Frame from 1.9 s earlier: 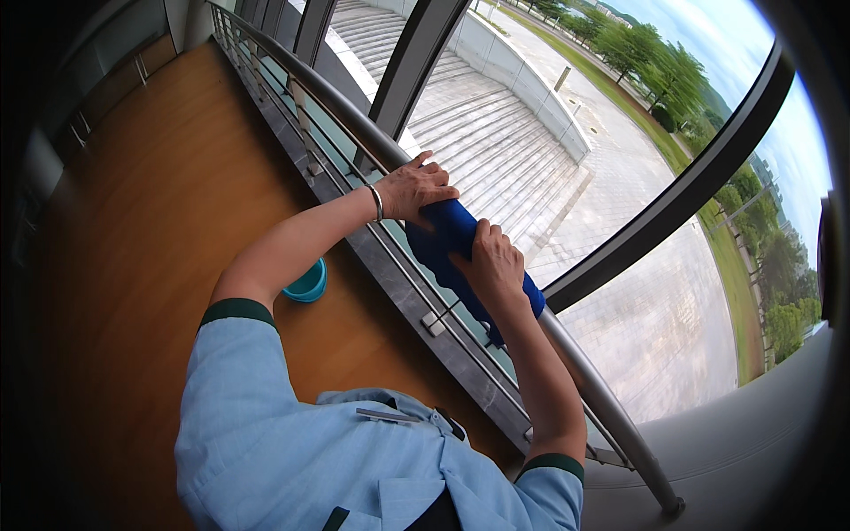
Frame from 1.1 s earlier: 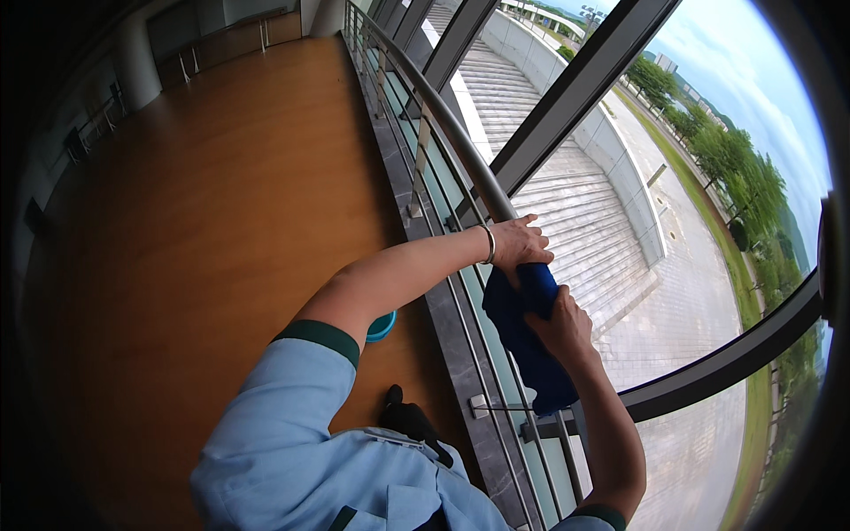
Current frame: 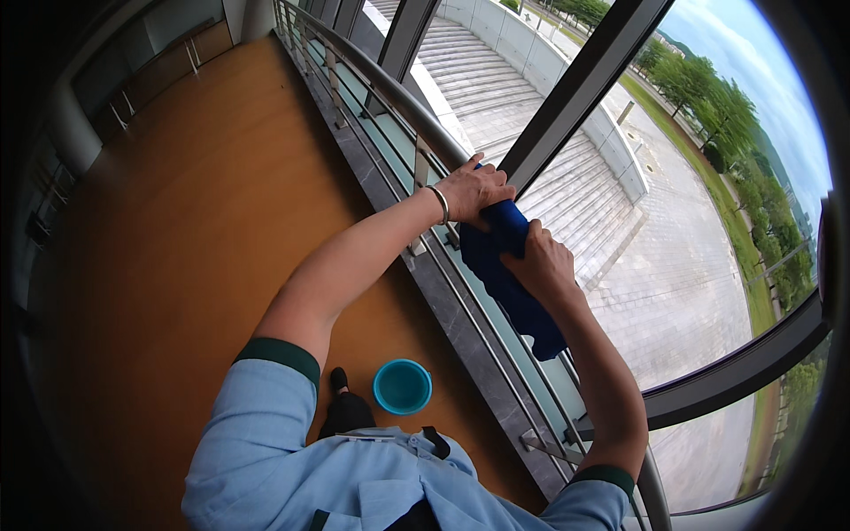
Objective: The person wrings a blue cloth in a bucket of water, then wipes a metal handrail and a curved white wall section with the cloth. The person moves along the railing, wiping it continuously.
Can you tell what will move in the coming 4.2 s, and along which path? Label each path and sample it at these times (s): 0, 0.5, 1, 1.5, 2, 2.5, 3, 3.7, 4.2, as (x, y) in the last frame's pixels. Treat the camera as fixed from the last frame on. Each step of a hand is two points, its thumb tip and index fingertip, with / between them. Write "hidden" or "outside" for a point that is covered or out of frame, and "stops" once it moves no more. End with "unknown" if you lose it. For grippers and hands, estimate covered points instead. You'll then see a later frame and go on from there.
blue cloth: (499, 263) (485, 226) (489, 231) (452, 187) (397, 116) (366, 79) (353, 66) (341, 48) (337, 48)
left hand: (488, 225)/(506, 200) (484, 207)/(501, 175) (489, 214)/(505, 184) (444, 180)/(462, 152) (387, 109)/(401, 91) (362, 69)/(375, 60) (353, 55)/(363, 47) (339, 47)/(347, 33) (338, 47)/(345, 33)
right hand: (509, 259)/(533, 240) (489, 224)/(518, 215) (496, 232)/(524, 220) (452, 203)/(482, 180) (395, 129)/(416, 111) (368, 87)/(388, 72) (353, 68)/(371, 60) (339, 54)/(352, 46) (335, 51)/(349, 41)

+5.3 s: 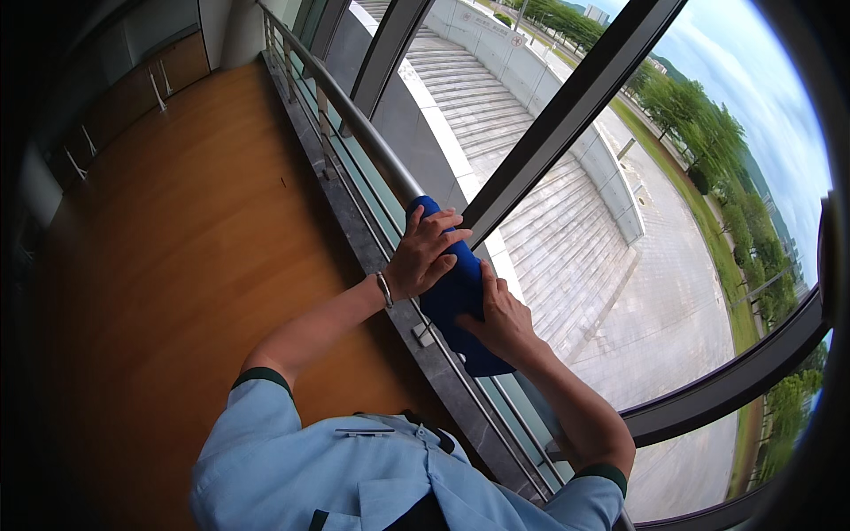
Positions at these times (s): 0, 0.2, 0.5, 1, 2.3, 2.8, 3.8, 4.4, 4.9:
blue cloth: (456, 292) (450, 293) (428, 265) (389, 194) (323, 106) (309, 82) (292, 53) (284, 43) (281, 36)
left hand: (456, 260)/(464, 236) (456, 259)/(459, 243) (433, 228)/(438, 215) (395, 156)/(400, 150) (330, 80)/(336, 76) (316, 62)/(321, 57) (297, 39)/(300, 39) (289, 29)/(292, 29) (287, 24)/(290, 25)
right hand: (462, 321)/(489, 266) (460, 316)/(478, 261) (442, 285)/(456, 229) (399, 205)/(416, 158) (332, 102)/(342, 75) (314, 78)/(322, 56) (292, 51)/(304, 38) (284, 40)/(295, 29) (282, 34)/(292, 23)

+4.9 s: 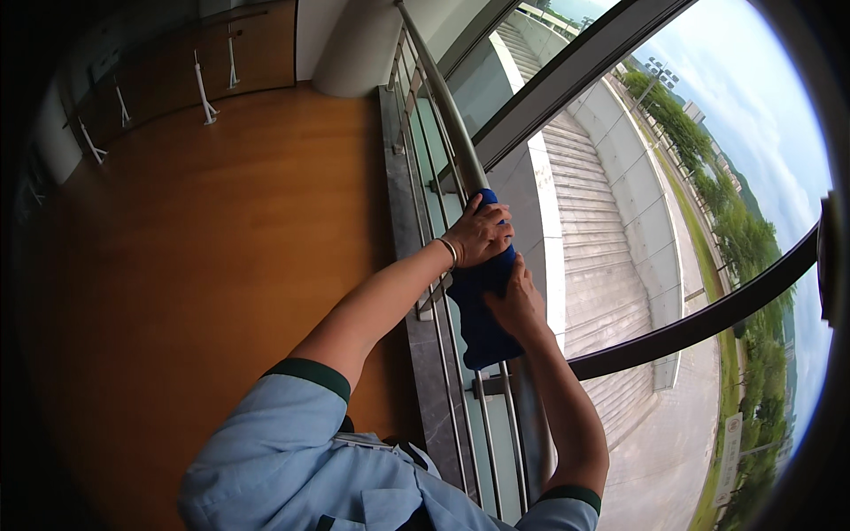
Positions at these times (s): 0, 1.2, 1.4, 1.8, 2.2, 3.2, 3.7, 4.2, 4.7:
blue cloth: (481, 285) (434, 127) (431, 112) (424, 90) (417, 73) (408, 44) (406, 34) (402, 29) (403, 25)
left hand: (506, 242)/(507, 235) (448, 99)/(451, 99) (447, 89)/(450, 88) (437, 72)/(441, 71) (429, 56)/(432, 56) (418, 31)/(421, 31) (415, 24)/(418, 23) (410, 19)/(413, 19) (408, 17)/(411, 15)
right hand: (490, 294)/(522, 255) (435, 124)/(457, 104) (435, 108)/(455, 91) (428, 88)/(445, 72) (421, 70)/(436, 57) (410, 41)/(423, 32) (407, 31)/(420, 25) (404, 26)/(415, 20) (401, 23)/(414, 20)

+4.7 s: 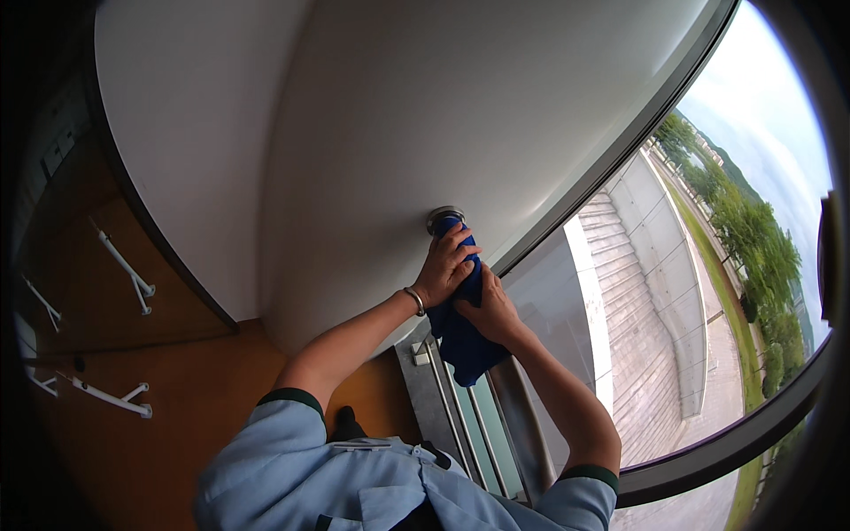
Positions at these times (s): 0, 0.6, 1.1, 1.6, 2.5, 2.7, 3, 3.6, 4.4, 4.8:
blue cloth: (461, 305) (471, 310) (457, 279) (406, 102) (416, 101) (420, 63) outside (332, 117) (304, 254) (306, 288)
left hand: (472, 265)/(477, 247) (451, 261)/(450, 260) (426, 190)/(435, 196) (378, 24)/(366, 18) (417, 92)/(394, 38) (416, 47)/outside outside (326, 102)/(313, 69) (295, 256)/(280, 255) (306, 299)/(297, 310)
right hand: (458, 305)/(486, 264) (492, 342)/(515, 329) (517, 328)/(522, 326) (501, 108)/(511, 102) (456, 126)/(498, 98) (459, 73)/(502, 45) outside (348, 144)/(331, 120) (309, 259)/(292, 247) (295, 285)/(281, 274)

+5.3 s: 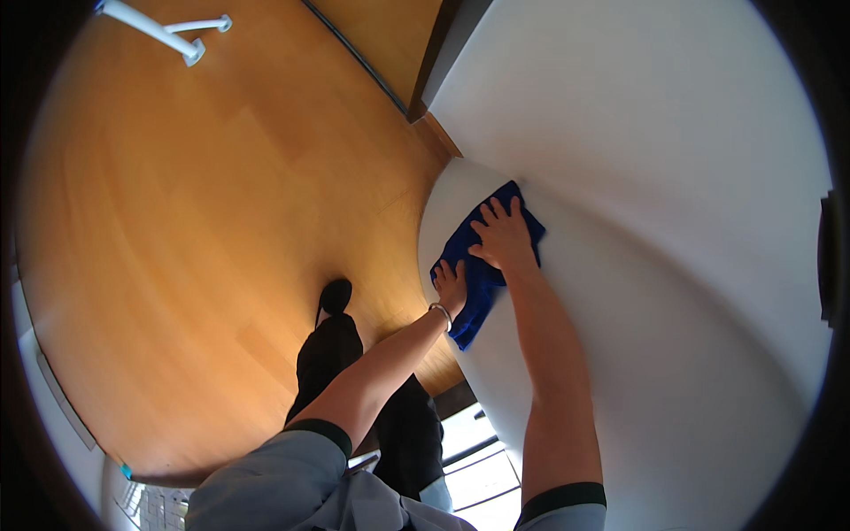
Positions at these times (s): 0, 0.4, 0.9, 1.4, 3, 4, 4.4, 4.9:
blue cloth: (481, 263) (451, 259) (484, 344) outside outside (470, 343) (463, 327) (548, 449)
left hand: (463, 264)/(443, 258) (439, 270)/(427, 265) (468, 363)/(456, 333) outside unknown
right hand: (473, 249)/(476, 223) (441, 245)/(443, 223) (472, 376)/(478, 343) outside outside (458, 327)/(451, 322) (459, 312)/(450, 309) (535, 447)/(539, 434)

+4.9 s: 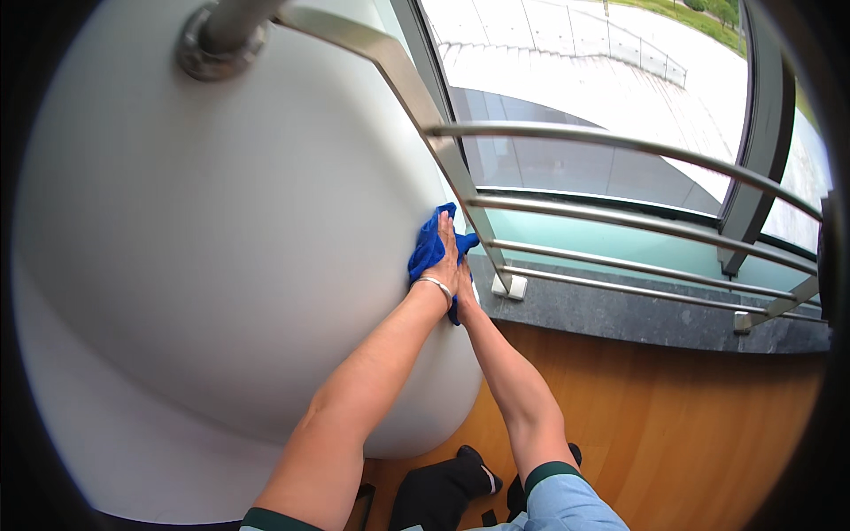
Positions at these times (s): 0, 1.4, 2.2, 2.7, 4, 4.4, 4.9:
blue cloth: (438, 252) (156, 1) outside hidden (425, 76) outside outside
right hand: (455, 257)/(459, 250) (183, 4)/outside (351, 5)/outside unknown

